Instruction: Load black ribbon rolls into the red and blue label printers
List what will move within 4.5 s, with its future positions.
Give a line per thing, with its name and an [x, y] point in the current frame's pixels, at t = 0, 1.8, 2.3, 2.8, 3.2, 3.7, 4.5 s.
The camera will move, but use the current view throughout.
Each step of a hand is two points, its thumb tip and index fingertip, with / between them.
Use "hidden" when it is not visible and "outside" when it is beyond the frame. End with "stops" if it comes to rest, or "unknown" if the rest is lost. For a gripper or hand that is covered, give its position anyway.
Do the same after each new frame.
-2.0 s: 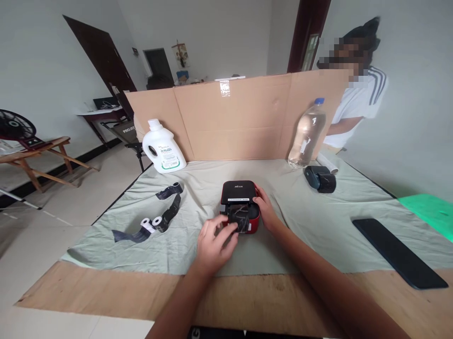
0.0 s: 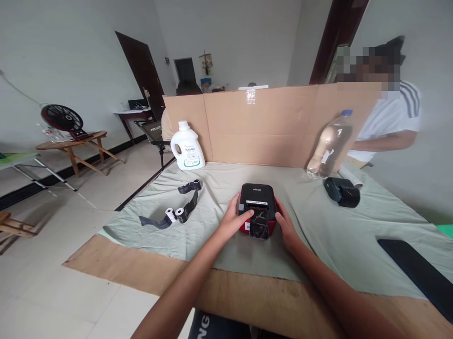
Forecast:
red label printer: [257, 209] [191, 171] stops
thin black ribbon roll: [196, 185] [196, 185] [196, 185] [205, 185] [204, 207] [189, 214] [189, 215]
left hand: [252, 209]/[246, 195] [182, 173]/[187, 168] [174, 174]/[167, 164] [130, 203]/[125, 189] [148, 226]/[148, 212] [147, 223]/[140, 210] [178, 216]/[178, 198]

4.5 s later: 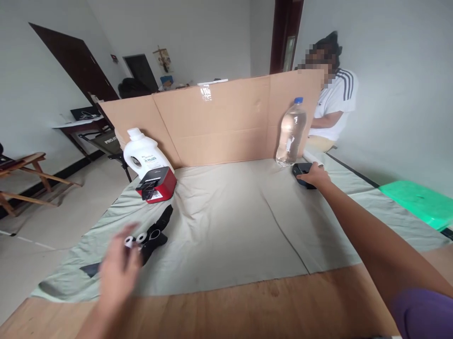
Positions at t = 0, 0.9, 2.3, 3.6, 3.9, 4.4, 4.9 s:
dark blue label printer: [306, 174] [240, 206] [236, 212] stops
left hand: [139, 244]/[136, 222] [238, 267]/[242, 243] [221, 221]/[224, 205] [216, 221]/[225, 208] [215, 221]/[225, 208] [216, 220]/[225, 207] [218, 220]/[222, 200]
right hand: [297, 176]/[312, 167] [230, 214]/[238, 191] [247, 213]/[247, 200] [239, 216]/[242, 195] stops

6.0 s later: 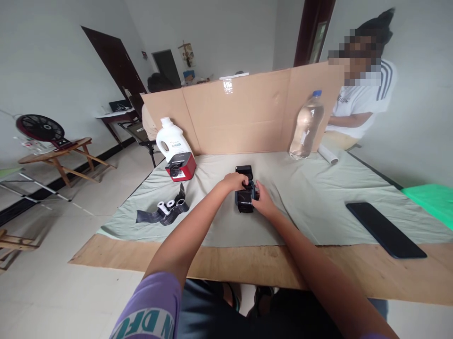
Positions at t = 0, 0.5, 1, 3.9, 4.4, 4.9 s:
black ribbon roll with white core: [245, 185] [219, 174] [185, 185] [188, 193] stops
left hand: [243, 190]/[247, 186] [217, 177]/[217, 169] [187, 186]/[182, 184] unknown

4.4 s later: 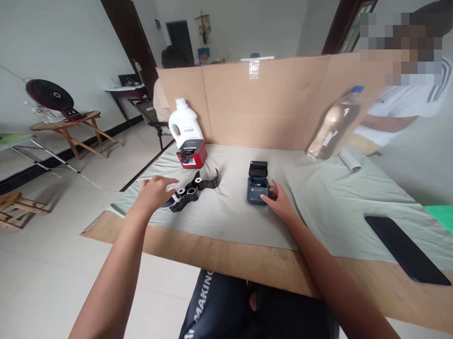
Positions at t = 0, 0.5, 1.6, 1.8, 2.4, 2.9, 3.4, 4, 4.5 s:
black ribbon roll with white core: [174, 197] [168, 194] [256, 164] [255, 162] [239, 178] [240, 181] [246, 177] [257, 178] [255, 182]
left hand: [173, 188]/[177, 182] [171, 193]/[171, 189] [257, 194]/[241, 180] [241, 186]/[239, 177] [209, 173]/[207, 167] [242, 189]/[238, 182] [246, 191]/[237, 179] [260, 204]/[248, 186] [260, 205]/[251, 187]
right hand: [261, 194]/[270, 179] [261, 194]/[270, 180] [258, 169]/[257, 167] [254, 170]/[254, 165] [245, 180]/[237, 178] [245, 186]/[237, 175] [251, 177]/[246, 174] [263, 177]/[258, 175] [263, 180]/[258, 180]

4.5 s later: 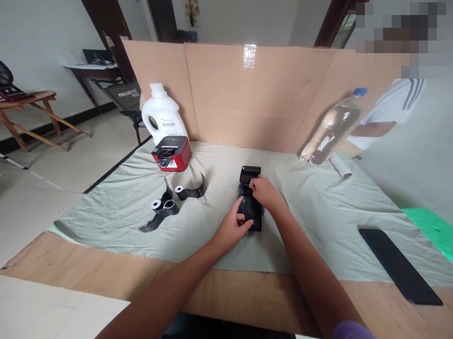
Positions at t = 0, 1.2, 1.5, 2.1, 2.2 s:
dark blue label printer: [250, 202] [251, 204] [250, 203] [264, 198] [284, 188]
left hand: [254, 221]/[242, 197] [254, 226]/[259, 223] [254, 226]/[259, 224] [254, 233]/[262, 219] [255, 236]/[263, 221]
right hand: [256, 188]/[250, 188] [255, 193]/[250, 186] [251, 194]/[250, 184] [250, 197]/[263, 178] [274, 189]/[285, 174]

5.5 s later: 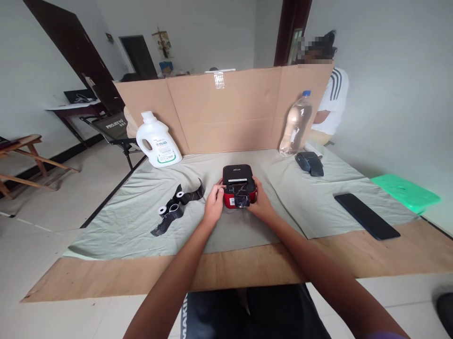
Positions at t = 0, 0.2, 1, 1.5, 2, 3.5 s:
black ribbon roll with white core: hidden hidden hidden [238, 179] [238, 179] [146, 172]
left hand: [221, 187]/[227, 188] [222, 185]/[228, 188] [229, 193]/[232, 183] [232, 165]/[232, 157] [237, 183]/[243, 181] [154, 173]/[149, 171]

